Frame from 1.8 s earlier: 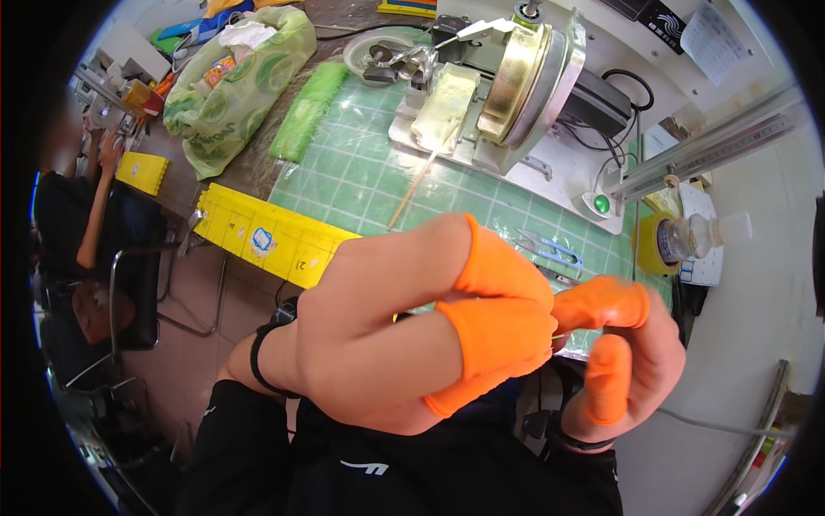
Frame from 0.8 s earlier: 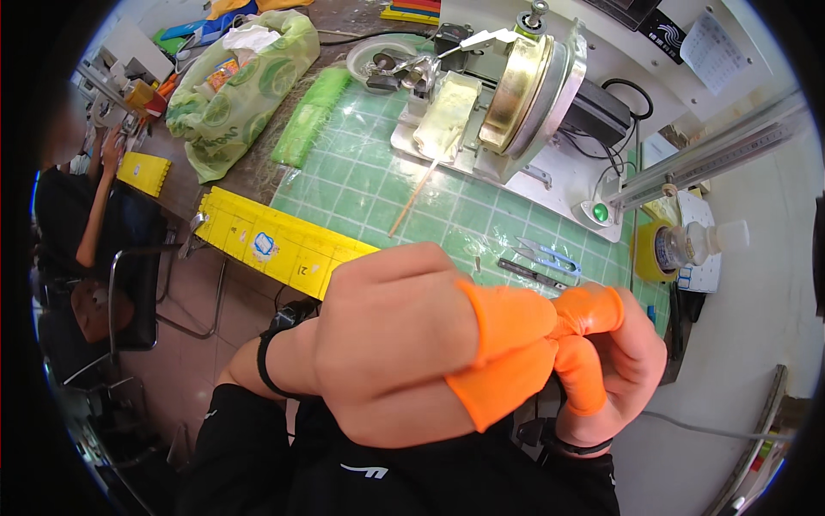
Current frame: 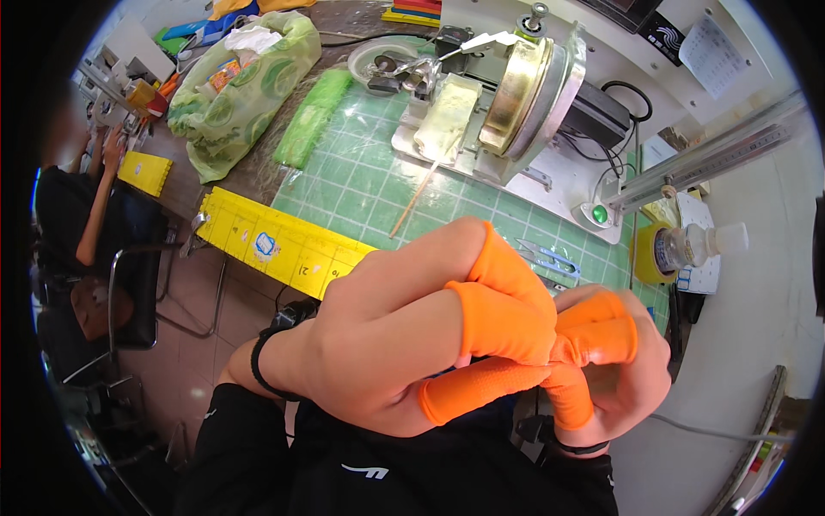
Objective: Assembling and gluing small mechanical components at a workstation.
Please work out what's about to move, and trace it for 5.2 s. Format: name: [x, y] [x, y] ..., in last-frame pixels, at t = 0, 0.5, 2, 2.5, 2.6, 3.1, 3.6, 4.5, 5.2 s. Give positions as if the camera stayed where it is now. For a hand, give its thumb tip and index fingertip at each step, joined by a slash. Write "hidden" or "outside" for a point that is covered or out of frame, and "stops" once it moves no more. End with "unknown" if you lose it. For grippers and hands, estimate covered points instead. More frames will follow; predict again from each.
small metal hook: [554, 364] [551, 387] [350, 370] hidden hidden hidden hidden hidden hidden
left hand: [527, 368]/[534, 351] [520, 385]/[521, 367] [315, 412]/[308, 390] [327, 371]/[315, 338] [328, 369]/[321, 336] [124, 270]/[124, 242] unknown
right hand: [517, 360]/[562, 332] [523, 407]/[555, 364] [345, 390]/[365, 372] [363, 380]/[346, 363] [357, 375]/[348, 354] [321, 329]/[306, 263] [379, 315]/[342, 258] [381, 318]/[349, 262] [377, 323]/[339, 259]

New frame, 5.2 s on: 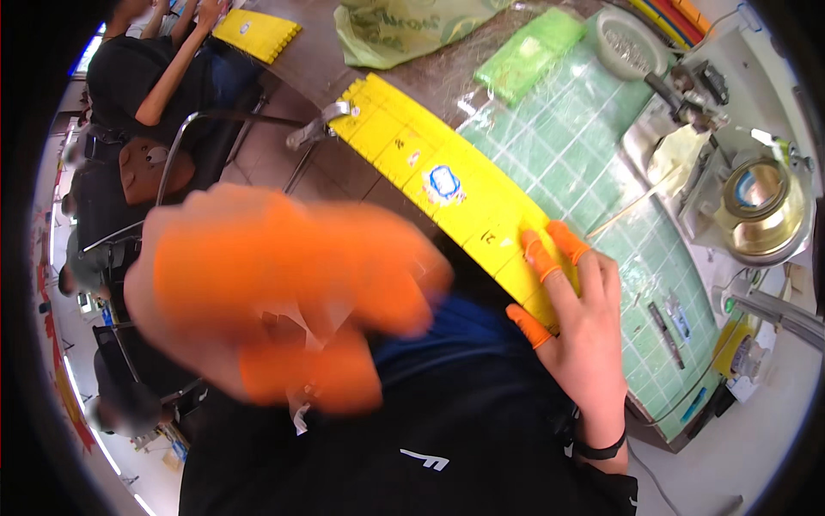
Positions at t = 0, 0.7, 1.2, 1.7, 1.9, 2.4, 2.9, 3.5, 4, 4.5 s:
right hand: [530, 316]/[533, 243] [605, 294]/[620, 247] [599, 311]/[612, 310] [613, 306]/[621, 298] [613, 302]/[627, 303] [615, 300]/[626, 302] [616, 299]/[627, 301] [616, 304]/[628, 301] [624, 307]/[635, 303] [653, 252]/[680, 227]

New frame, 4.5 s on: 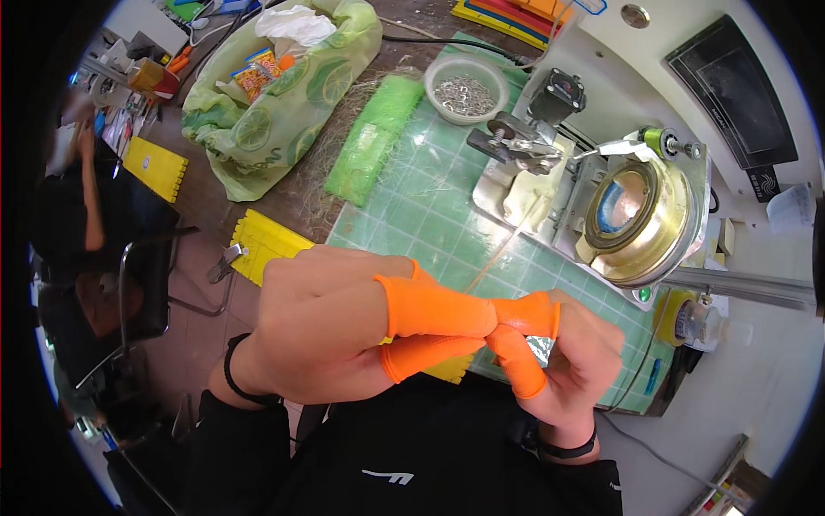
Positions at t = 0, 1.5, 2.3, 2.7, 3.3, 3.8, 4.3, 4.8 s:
left hand: [459, 338]/[472, 308] [526, 151]/[540, 139] [525, 162]/[547, 134] [495, 179]/[518, 165] [481, 189]/[520, 165] [496, 173]/[530, 147] [429, 195]/[454, 179] [521, 376]/[578, 357]
right hand: [481, 333]/[502, 306] [574, 188]/[564, 163] [546, 173]/[561, 167] [548, 173]/[564, 167] [582, 186]/[570, 163] [591, 235]/[557, 217] [595, 348]/[567, 352] [796, 343]/[800, 339]

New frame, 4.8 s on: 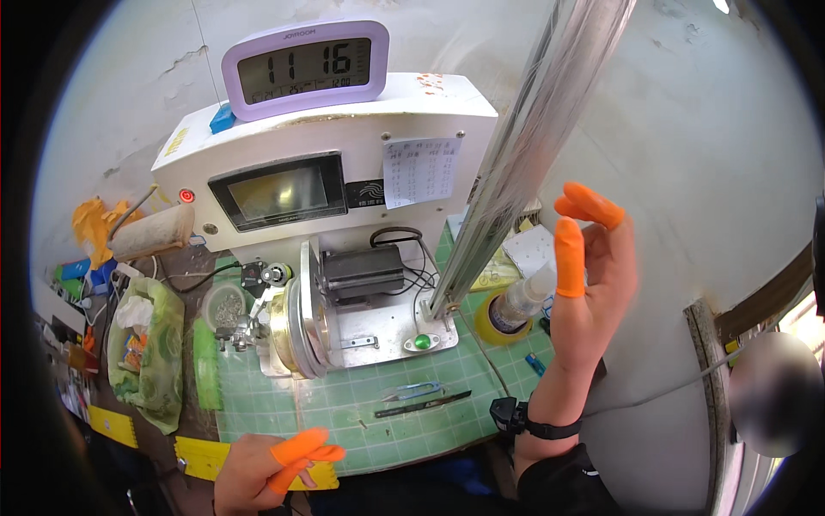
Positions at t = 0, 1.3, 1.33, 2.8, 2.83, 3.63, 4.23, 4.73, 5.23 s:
left hand: [307, 457]/[323, 430] [394, 462]/[391, 420] [410, 463]/[405, 421] [257, 343]/[254, 335] [251, 344]/[248, 336] [235, 368]/[229, 362] [210, 346]/[207, 328] [208, 345]/[207, 329] [223, 362]/[227, 345]
right hand: [568, 226]/[579, 212] [410, 431]/[407, 418] [404, 432]/[401, 419] [356, 307]/[359, 301] [361, 314]/[361, 297] [364, 317]/[365, 306] [381, 323]/[380, 310] [384, 324]/[384, 314] [383, 327]/[383, 320]

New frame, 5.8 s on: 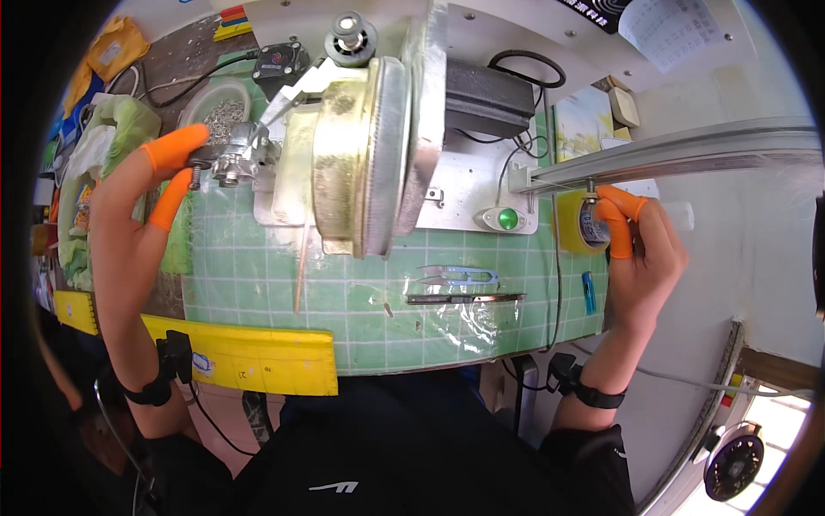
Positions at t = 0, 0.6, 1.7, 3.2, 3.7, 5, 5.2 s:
long wooden cotton swab: [300, 268] [300, 268] [300, 268] [300, 268] [300, 268] [346, 242] [354, 273]
left hand: [179, 180]/[190, 129] [167, 186]/[175, 149] [201, 180]/[205, 162] [239, 372]/[238, 359] [206, 180]/[208, 160] [282, 307]/[274, 302] [285, 307]/[277, 302]
right hand: [606, 207]/[615, 195] [590, 227]/[587, 208] [260, 228]/[257, 207] [287, 164]/[292, 154] [296, 177]/[297, 164] [368, 310]/[353, 270] [395, 376]/[377, 298]

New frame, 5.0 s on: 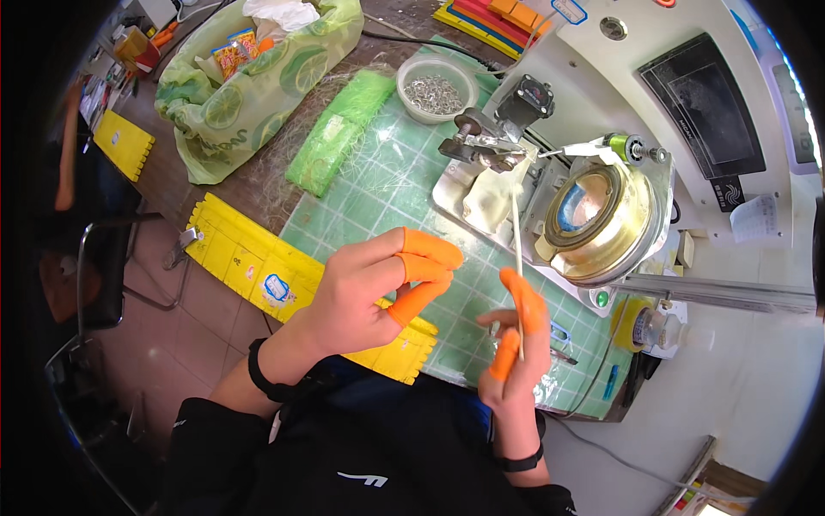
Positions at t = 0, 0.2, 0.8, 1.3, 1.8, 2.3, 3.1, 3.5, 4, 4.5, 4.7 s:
long wooden cotton swab: [518, 258] [543, 283] [478, 235] [456, 271] stops
left hand: [438, 281]/[444, 273] [438, 282]/[444, 274] [439, 294]/[444, 286] [460, 177]/[481, 153] [474, 106]/[482, 97] [461, 119]/[479, 106] [462, 129]/[478, 112] [460, 129]/[480, 114] [464, 122]/[479, 111] [470, 116]/[480, 112] [465, 111]/[476, 108]
right hand: [504, 318]/[510, 281] [532, 372]/[539, 309] [442, 323]/[485, 257] [594, 323]/[617, 288] [626, 344]/[630, 320] [623, 338]/[624, 318] [613, 337]/[612, 321] [611, 338]/[610, 322] [613, 339]/[607, 327] [614, 339]/[604, 331] [613, 339]/[602, 332]

